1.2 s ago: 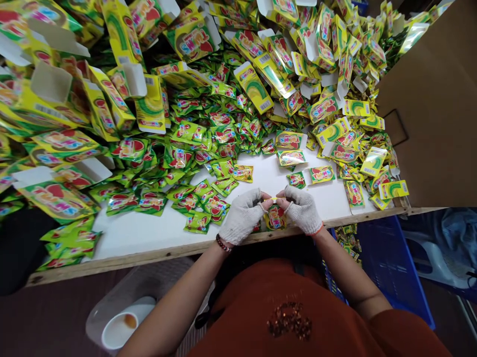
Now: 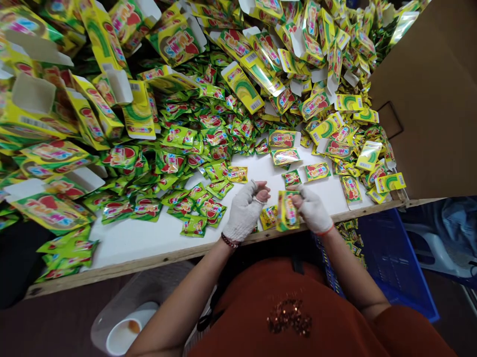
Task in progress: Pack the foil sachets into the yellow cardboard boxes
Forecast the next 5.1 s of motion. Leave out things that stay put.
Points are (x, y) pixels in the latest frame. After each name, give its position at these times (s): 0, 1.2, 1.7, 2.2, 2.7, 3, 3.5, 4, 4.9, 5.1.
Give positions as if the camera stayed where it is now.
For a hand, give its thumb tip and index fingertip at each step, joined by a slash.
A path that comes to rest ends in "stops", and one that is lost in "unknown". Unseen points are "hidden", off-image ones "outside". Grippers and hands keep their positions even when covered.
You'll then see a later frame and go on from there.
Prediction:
yellow cardboard box: (285, 157) (285, 157) (285, 157) (290, 156) (279, 194) (276, 194) (279, 197) (280, 197) (279, 206) (279, 211)
bunch of foil sachets: (291, 179) (274, 193) (277, 196) (305, 185) (298, 185) (298, 189) (296, 192) (293, 191) hidden hidden
left hand: (265, 190)/(265, 185) (266, 194)/(260, 195) (277, 196)/(271, 193) (288, 166)/(284, 153) (278, 201)/(273, 186) (275, 202)/(272, 187) (275, 203)/(274, 189) (276, 205)/(274, 188) (276, 203)/(269, 192) (274, 204)/(275, 199)
right hand: (298, 197)/(291, 193) (279, 194)/(283, 198) (282, 194)/(288, 196) (306, 182)/(306, 184) (299, 181)/(299, 182) (298, 187)/(299, 188) (294, 190)/(295, 191) (294, 196)/(294, 199) (284, 200)/(286, 192) (285, 201)/(285, 203)

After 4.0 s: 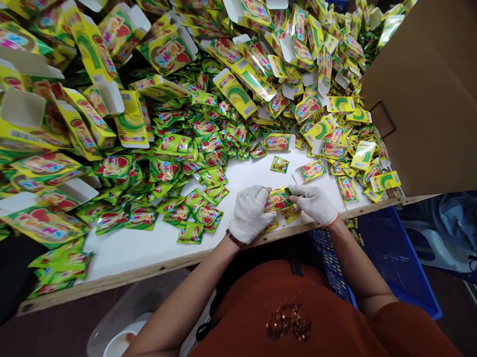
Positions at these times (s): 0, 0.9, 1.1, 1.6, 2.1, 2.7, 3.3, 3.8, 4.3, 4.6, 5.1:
yellow cardboard box: (276, 200) (274, 209) (275, 214) (277, 216) (276, 216) (375, 251) hidden hidden hidden hidden hidden
yellow cardboard box: (278, 143) (278, 143) (278, 143) (278, 143) (278, 143) (278, 143) (278, 143) (278, 143) (278, 143) (278, 143) (284, 171)
bunch of foil sachets: (279, 165) (279, 165) (279, 165) (279, 165) (279, 165) (279, 165) (275, 169) (287, 174) (286, 200) (299, 191) (302, 189)
left hand: (273, 208)/(270, 191) (272, 207)/(265, 196) (270, 208)/(271, 203) (274, 206)/(274, 204) (274, 217)/(277, 213) (262, 194)/(261, 187) (266, 179)/(267, 170) (287, 208)/(289, 206) (282, 200)/(282, 199) (290, 181)/(289, 182) (279, 160)/(281, 160)
right hand: (290, 198)/(289, 202) (280, 203)/(281, 194) (281, 204)/(281, 206) (282, 199)/(279, 204) (283, 213)/(280, 215) (344, 191)/(317, 200) (280, 169)/(278, 164) (289, 176)/(291, 173) (290, 203)/(284, 193) (298, 191)/(297, 189) (304, 185)/(304, 184)

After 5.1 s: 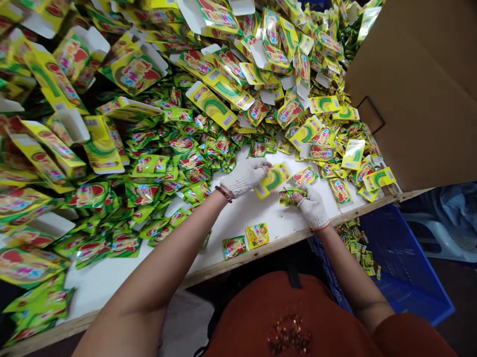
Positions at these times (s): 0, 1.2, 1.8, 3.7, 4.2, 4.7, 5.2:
yellow cardboard box: (272, 179) (254, 195) (268, 209) hidden (278, 210) (273, 221) (273, 231)
left hand: (266, 169)/(268, 168) (256, 193)/(241, 182) (266, 218)/(264, 201) unknown
right hand: (293, 194)/(293, 191) (298, 187)/(297, 181) (287, 197)/(288, 195) unknown

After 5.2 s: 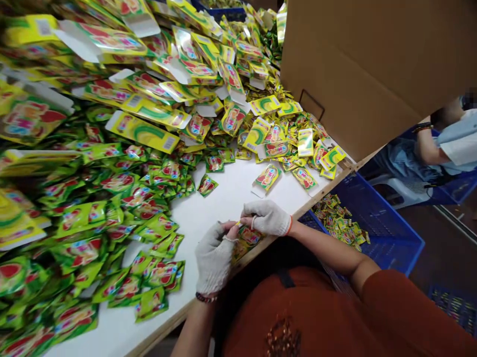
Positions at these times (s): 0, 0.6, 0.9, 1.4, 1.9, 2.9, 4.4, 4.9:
yellow cardboard box: (246, 236) (250, 227) (379, 230) hidden hidden hidden hidden hidden
bunch of foil sachets: (207, 184) (207, 184) (209, 185) (211, 191) (198, 200) (241, 217) (251, 212) (287, 196)
left hand: (237, 227)/(238, 225) (234, 227)/(230, 218) (213, 197)/(214, 187) (212, 197)/(216, 191) (201, 198)/(202, 199) (231, 219)/(232, 218) (242, 216)/(234, 217) (269, 194)/(264, 189)
right hand: (240, 221)/(244, 224) (255, 209)/(252, 209) (262, 185)/(254, 199) (241, 158)/(240, 155) (239, 207)/(235, 202) (243, 219)/(242, 216) (249, 214)/(254, 214) (283, 194)/(285, 192)

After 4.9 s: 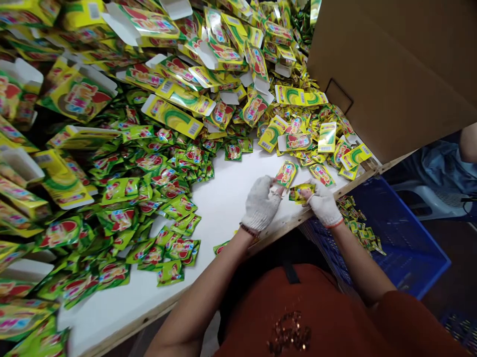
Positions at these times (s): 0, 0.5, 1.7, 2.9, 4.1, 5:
yellow cardboard box: (285, 176) (283, 178) (269, 209) (261, 214) (255, 223) (343, 216)
bunch of foil sachets: (302, 192) (313, 187) (284, 202) hidden hidden hidden
left hand: (283, 188)/(279, 182) (277, 186)/(280, 179) (268, 215)/(265, 201) (259, 215)/(250, 203) (249, 213)/(252, 214) (245, 235)/(239, 229)
right hand: (298, 190)/(300, 188) (312, 183)/(312, 180) (280, 200)/(284, 201) (271, 207)/(264, 210) (253, 210)/(253, 212) (305, 186)/(291, 191)

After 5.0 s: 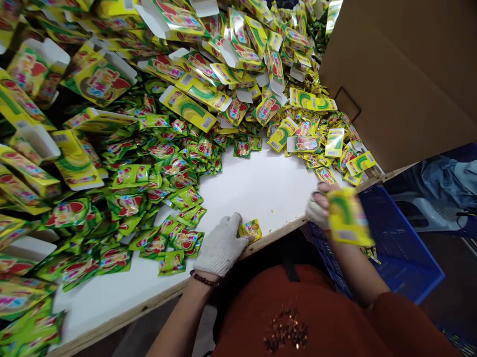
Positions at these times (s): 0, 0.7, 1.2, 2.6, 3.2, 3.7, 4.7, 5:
yellow cardboard box: (282, 134) (282, 134) (282, 134) (282, 134) (263, 181) (263, 185) (268, 212) (271, 210)
bunch of foil sachets: (250, 231) (252, 195) (253, 213) (279, 198) (296, 188) (293, 184) (280, 203) (280, 200)
left hand: (249, 231)/(243, 225) (251, 191)/(248, 187) (243, 184)/(243, 183) (276, 202)/(272, 192) (265, 188)/(261, 181) (269, 196)/(254, 175) (266, 218)/(269, 202) (266, 215)/(265, 197)
right hand: (313, 187)/(298, 191) (280, 168)/(278, 159) (282, 188)/(281, 185) (277, 197)/(275, 193) (298, 183)/(298, 184) (295, 179)/(293, 180) (284, 199)/(279, 201) (278, 199)/(278, 200)

